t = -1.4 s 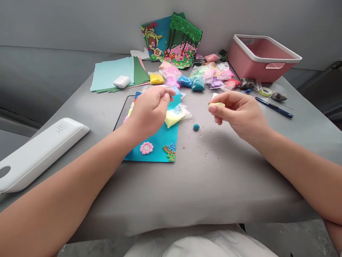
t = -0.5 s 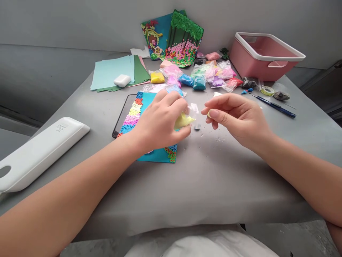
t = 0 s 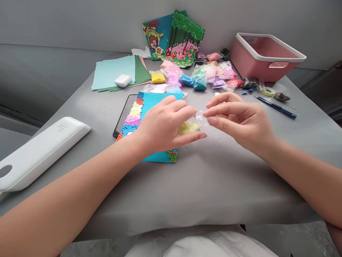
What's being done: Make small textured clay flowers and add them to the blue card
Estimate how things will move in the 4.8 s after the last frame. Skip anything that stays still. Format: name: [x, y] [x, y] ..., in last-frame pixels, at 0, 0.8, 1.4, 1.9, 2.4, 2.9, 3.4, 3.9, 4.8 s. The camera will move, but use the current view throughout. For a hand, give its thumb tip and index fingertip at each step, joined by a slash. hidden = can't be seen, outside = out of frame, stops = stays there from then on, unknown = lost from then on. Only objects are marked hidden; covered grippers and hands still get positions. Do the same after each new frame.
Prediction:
bag of pale yellow clay: [189, 127] [196, 131] [202, 129] [199, 122] [206, 128] [211, 138] [213, 101] stops
pale yellow clay lump: hidden hidden [178, 116] [172, 112] [176, 117] hidden hidden hidden [207, 121]
left hand: [205, 136]/[191, 120] [206, 129]/[194, 123] [207, 117]/[193, 122] [201, 107]/[194, 112] [205, 114]/[200, 119] [202, 120]/[201, 124] [188, 98]/[189, 104] [216, 120]/[214, 108] [214, 116]/[206, 107]
right hand: [206, 120]/[205, 118] [197, 135]/[194, 136] [207, 114]/[220, 99] [210, 110]/[213, 111] [208, 115]/[212, 117] [207, 118]/[215, 122] [222, 90]/[226, 83] [204, 127]/[203, 128] [210, 124]/[202, 126]

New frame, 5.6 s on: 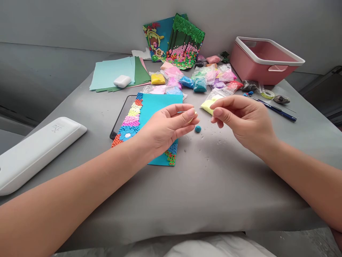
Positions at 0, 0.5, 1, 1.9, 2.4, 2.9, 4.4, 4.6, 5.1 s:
teal clay ball: [198, 129] [198, 129] [198, 129] [198, 129] [198, 129] [199, 129] [210, 127] [212, 129] [214, 127]
pale yellow clay lump: [195, 114] [196, 119] [197, 125] hidden hidden hidden hidden hidden hidden
tiny yellow clay petal: hidden hidden hidden hidden [211, 121] hidden [218, 133] [217, 132] [221, 128]
left hand: [200, 108]/[193, 110] [215, 121]/[203, 116] [215, 113]/[204, 122] [186, 125]/[192, 111] [193, 123]/[197, 121] [203, 133]/[201, 126] [226, 129]/[213, 128] [226, 129]/[215, 130] [226, 126]/[226, 125]
right hand: [211, 109]/[210, 113] [205, 126]/[200, 125] [224, 99]/[216, 108] [207, 116]/[205, 114] [205, 125]/[205, 125] [206, 106]/[206, 108] [214, 136]/[207, 133] [214, 135]/[207, 130] [218, 132]/[213, 125]

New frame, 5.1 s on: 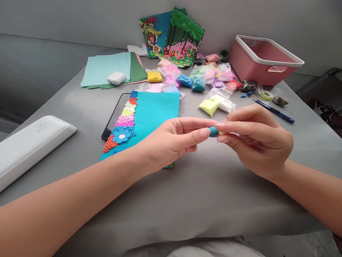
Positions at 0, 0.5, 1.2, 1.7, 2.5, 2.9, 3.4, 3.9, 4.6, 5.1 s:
teal clay ball: [213, 131] [214, 133] [213, 130] hidden hidden [203, 148] stops
pale yellow clay lump: hidden hidden [185, 133] hidden hidden hidden [198, 130] [210, 141] [190, 125] [188, 125]
tiny yellow clay petal: [221, 133] [221, 133] [219, 130] [204, 149] stops
left hand: [226, 131]/[225, 128] [222, 130]/[228, 125] [220, 137]/[216, 123] [206, 145]/[206, 147] [224, 144]/[213, 123] [223, 142]/[211, 122] [218, 117]/[208, 130] [224, 141]/[209, 124] [193, 109]/[198, 117] [206, 143]/[204, 136]
right hand: [217, 135]/[212, 130] [218, 135]/[212, 127] [218, 136]/[216, 124] [230, 114]/[218, 120] [211, 138]/[207, 139] [215, 136]/[207, 135] [246, 98]/[231, 103] [212, 139]/[203, 137] [218, 120]/[218, 118] [218, 118]/[216, 123]

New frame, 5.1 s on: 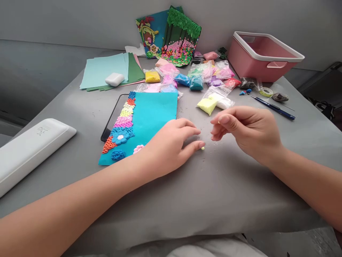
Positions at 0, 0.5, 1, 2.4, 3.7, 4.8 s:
teal clay ball: [200, 146] [201, 144] [199, 129] [203, 128] [201, 151] [201, 151]
pale yellow clay lump: [185, 124] [183, 124] [180, 124] [181, 124] hidden [201, 124]
tiny yellow clay petal: [203, 148] [206, 147] [207, 128] [210, 124] [203, 155] [203, 155]
tiny yellow clay petal: hidden [220, 114] [226, 116] [213, 126] [205, 154] [205, 154]
left hand: [204, 142]/[201, 135] [204, 150]/[203, 145] [210, 137]/[203, 127] [212, 137]/[205, 127] [220, 144]/[206, 116] [212, 125]/[201, 125]
right hand: [212, 117]/[211, 122] [213, 118]/[216, 114] [216, 120]/[217, 117] [213, 130]/[204, 128] [204, 140]/[200, 137] [225, 106]/[217, 113]

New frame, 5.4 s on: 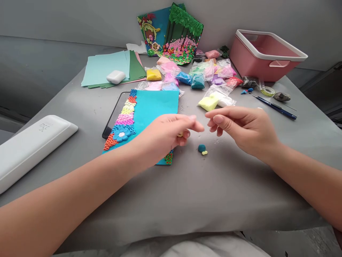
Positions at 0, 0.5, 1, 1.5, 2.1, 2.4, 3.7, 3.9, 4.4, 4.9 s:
teal clay ball: [201, 148] [204, 141] [206, 134] [203, 122] [205, 124] [204, 121] [202, 125] [202, 125] [200, 121] [203, 120]
pink sculpting tool: hidden hidden hidden hidden hidden hidden [237, 125] [239, 124] [248, 106] [264, 105]
pale yellow clay lump: [180, 134] [180, 135] [180, 135] [179, 132] [179, 129] [178, 127] hidden hidden [181, 136] hidden
tiny yellow clay petal: [204, 153] [203, 154] [211, 138] [206, 128] [208, 128] [208, 127] [209, 129] [209, 128] [204, 124] [208, 123]
tiny yellow clay petal: [206, 152] [205, 152] [212, 137] [209, 126] [210, 125] [211, 125] [209, 124] [210, 125] [206, 120] [209, 118]
tiny yellow clay petal: hidden hidden hidden [222, 119] [213, 125] [212, 121] [207, 121] [207, 121] [205, 117] [207, 114]
left hand: [201, 117]/[201, 131] [204, 148]/[205, 147] [217, 144]/[207, 133] [213, 134]/[203, 119] [213, 138]/[204, 120] [213, 133]/[204, 118] [221, 130]/[210, 123] [221, 130]/[208, 122] [214, 115]/[206, 117] [219, 115]/[215, 116]
right hand: [209, 118]/[206, 121] [204, 122]/[207, 120] [217, 107]/[215, 107] [216, 119]/[217, 116] [208, 128]/[209, 118] [213, 118]/[207, 116] [240, 131]/[238, 127] [233, 126]/[232, 127] [231, 100]/[230, 93] [245, 102]/[241, 106]

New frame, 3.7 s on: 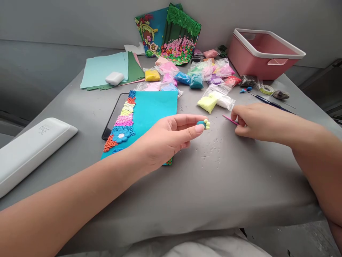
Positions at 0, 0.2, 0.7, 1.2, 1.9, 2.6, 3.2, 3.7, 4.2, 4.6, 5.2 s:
teal clay ball: [201, 124] [201, 124] [198, 121] [202, 119] [203, 121] [203, 121] [204, 122] [205, 122] [203, 122] [202, 121] [208, 128]
pink sculpting tool: [236, 124] [239, 123] [246, 105] [262, 103] [262, 103] [277, 106] [273, 110] [274, 110] [274, 120] [276, 123] [278, 123]
tiny yellow clay petal: [207, 128] [207, 128] [203, 123] [207, 122] [208, 123] [208, 124] [207, 128] [207, 129] [202, 129] [201, 129] [205, 135]
tiny yellow clay petal: [208, 124] [208, 124] [205, 119] [207, 117] [208, 119] [210, 119] [210, 125] [210, 126] [205, 126] [205, 127] [208, 134]
tiny yellow clay petal: [206, 121] [205, 120] [203, 116] [205, 114] [207, 115] [209, 115] [212, 122] [212, 122] [207, 122] [207, 123] [211, 129]
left hand: [220, 129]/[209, 122] [220, 128]/[207, 121] [212, 114]/[204, 116] [218, 114]/[214, 115] [221, 117]/[213, 118] [212, 114]/[211, 115] [213, 115]/[217, 116] [214, 114]/[217, 116] [217, 117]/[211, 115] [220, 121]/[210, 116] [222, 123]/[212, 125]
right hand: [239, 130]/[238, 126] [233, 125]/[232, 125] [229, 99]/[228, 91] [243, 100]/[239, 104] [242, 105]/[240, 103] [254, 108]/[256, 103] [248, 113]/[247, 106] [244, 114]/[246, 107] [230, 131]/[239, 114] [228, 133]/[238, 116] [223, 137]/[243, 116]

